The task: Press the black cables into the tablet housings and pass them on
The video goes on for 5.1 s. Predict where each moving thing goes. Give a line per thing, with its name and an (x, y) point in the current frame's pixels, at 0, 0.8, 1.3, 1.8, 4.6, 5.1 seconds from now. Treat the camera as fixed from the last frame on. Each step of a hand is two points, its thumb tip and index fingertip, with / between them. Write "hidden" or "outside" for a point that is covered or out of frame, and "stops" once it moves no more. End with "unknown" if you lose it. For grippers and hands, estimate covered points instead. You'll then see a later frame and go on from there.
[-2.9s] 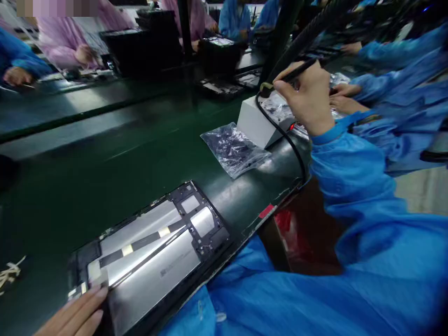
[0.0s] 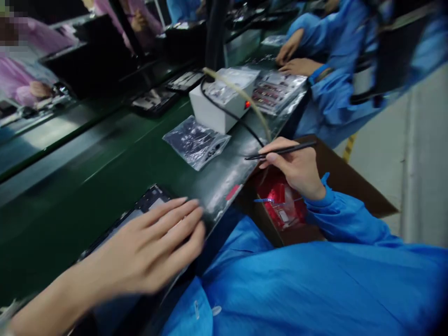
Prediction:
black tweezers: (281, 150) hidden hidden (108, 206) (56, 276) (67, 249)
thin black flex cable: hidden hidden hidden hidden outside (65, 273)
left hand: (202, 224)/(222, 218) (225, 181)/(236, 148) (102, 246)/(115, 231) (105, 253)/(120, 241) outside (98, 298)/(113, 271)

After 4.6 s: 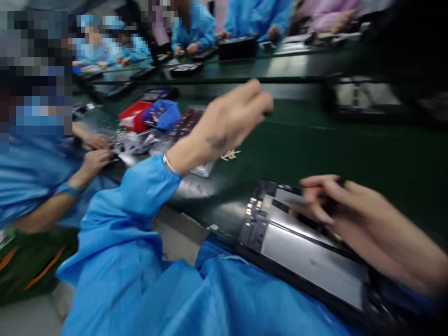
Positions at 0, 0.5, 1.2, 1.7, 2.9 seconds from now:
black tweezers: (335, 193) (362, 188) (375, 199) (365, 190) (434, 176)
thin black flex cable: (268, 112) (322, 191) (334, 197) (326, 186) (362, 168)
beige backing strip: hidden (303, 178) (341, 166) (261, 141) hidden
left hand: (257, 112)/(262, 113) (324, 235)/(331, 229) (333, 188)/(317, 183) (253, 143)/(251, 146) (361, 182)/(353, 160)
right hand: (332, 182)/(310, 190) (333, 187)/(317, 187) (334, 192)/(326, 198) (328, 190)/(317, 193) (358, 173)/(356, 177)

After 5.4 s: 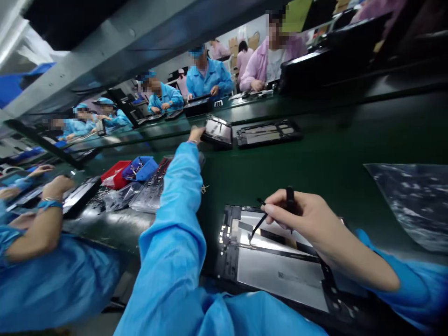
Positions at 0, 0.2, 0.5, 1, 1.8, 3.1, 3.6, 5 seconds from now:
black tweezers: (290, 199) (290, 197) (292, 199) (313, 178) (302, 195) (324, 219) stops
black tablet housing with silver plate: hidden (220, 115) (279, 153) (280, 166) stops
thin black flex cable: (260, 219) (261, 218) (261, 218) (285, 185) (261, 176) (289, 218) (290, 218) (290, 214)
right hand: (261, 204)/(265, 212) (263, 203)/(266, 211) (263, 207)/(266, 210) (281, 178)/(286, 184) (268, 192)/(274, 200) (304, 221)/(312, 228) (304, 220)/(313, 228) (306, 221)/(318, 232)

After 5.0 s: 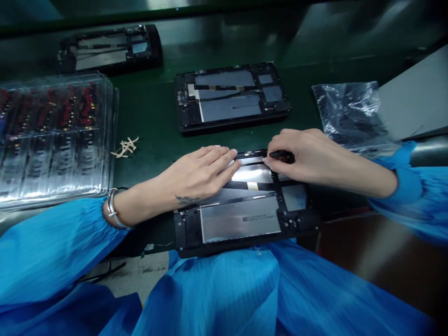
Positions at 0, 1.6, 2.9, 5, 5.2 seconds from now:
black tweezers: (281, 155) hidden hidden outside outside

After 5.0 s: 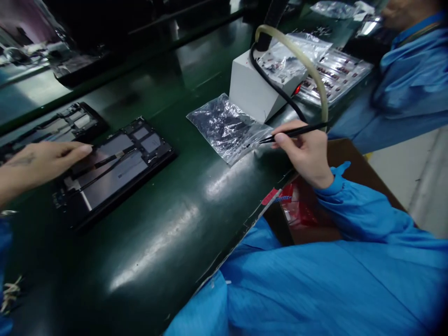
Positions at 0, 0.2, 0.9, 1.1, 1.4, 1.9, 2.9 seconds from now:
black tweezers: (294, 133) (283, 129) (275, 131) (278, 129) (333, 135) outside (128, 202)
black tablet housing with silver plate: (115, 171) (117, 177) (156, 239) (164, 252) (181, 285) (166, 296) (141, 313)
left hand: (89, 150)/(87, 145) (98, 157)/(96, 152) (126, 204)/(132, 194) unknown
right hand: (276, 133)/(272, 134) (267, 132)/(264, 131) (261, 135)/(258, 133) (263, 132)/(261, 131) (310, 135)/(303, 135) outside (104, 223)/(115, 223)

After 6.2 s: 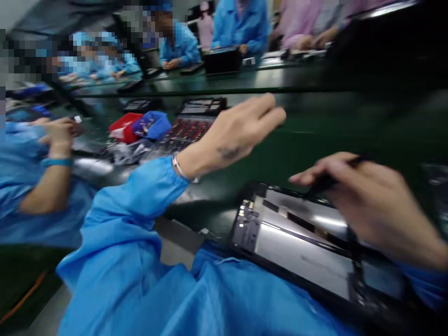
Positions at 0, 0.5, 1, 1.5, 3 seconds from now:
black tweezers: (335, 175) (374, 179) (379, 190) (372, 179) hidden
thin black flex cable: hidden (334, 146) (333, 169) (319, 160) hidden
left hand: (269, 118)/(274, 122) (332, 221)/(337, 215) (326, 170)/(311, 171) (235, 150)/(233, 153) (240, 160)/(244, 159)
right hand: (327, 161)/(316, 172) (336, 171)/(329, 178) (330, 181)/(323, 178) (323, 178)/(318, 180) unknown

